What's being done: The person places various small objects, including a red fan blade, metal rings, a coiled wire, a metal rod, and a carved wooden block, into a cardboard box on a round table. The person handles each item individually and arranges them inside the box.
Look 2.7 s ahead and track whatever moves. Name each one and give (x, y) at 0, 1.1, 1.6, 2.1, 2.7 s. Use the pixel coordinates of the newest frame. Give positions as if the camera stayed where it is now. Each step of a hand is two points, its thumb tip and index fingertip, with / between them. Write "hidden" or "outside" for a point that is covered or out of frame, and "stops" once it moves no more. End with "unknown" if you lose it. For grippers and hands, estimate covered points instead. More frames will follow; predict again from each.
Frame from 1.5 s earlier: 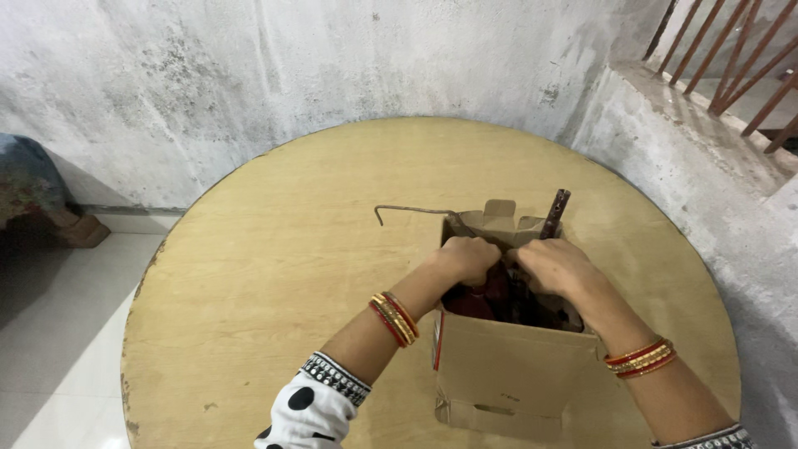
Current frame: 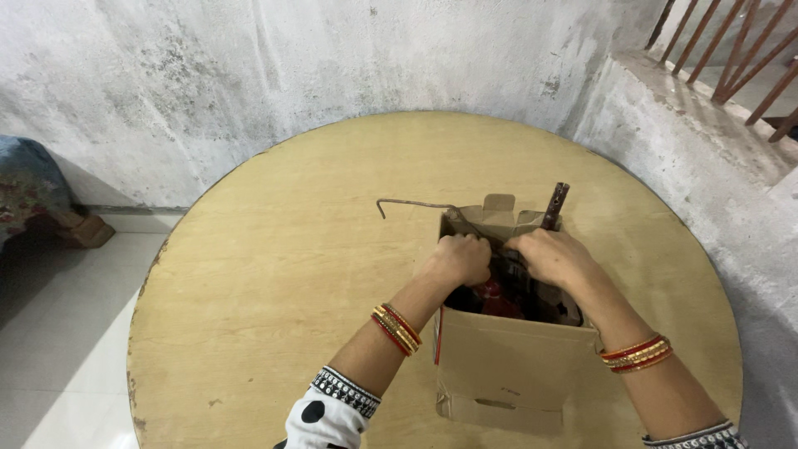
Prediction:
left hand: (479, 268)/(476, 254) (489, 255)/(479, 241) (481, 251)/(473, 232) (482, 259)/(482, 235) (487, 276)/(488, 272)
right hand: (536, 262)/(508, 250) (524, 267)/(525, 257) (534, 259)/(528, 256) (536, 264)/(529, 258) (525, 265)/(513, 254)

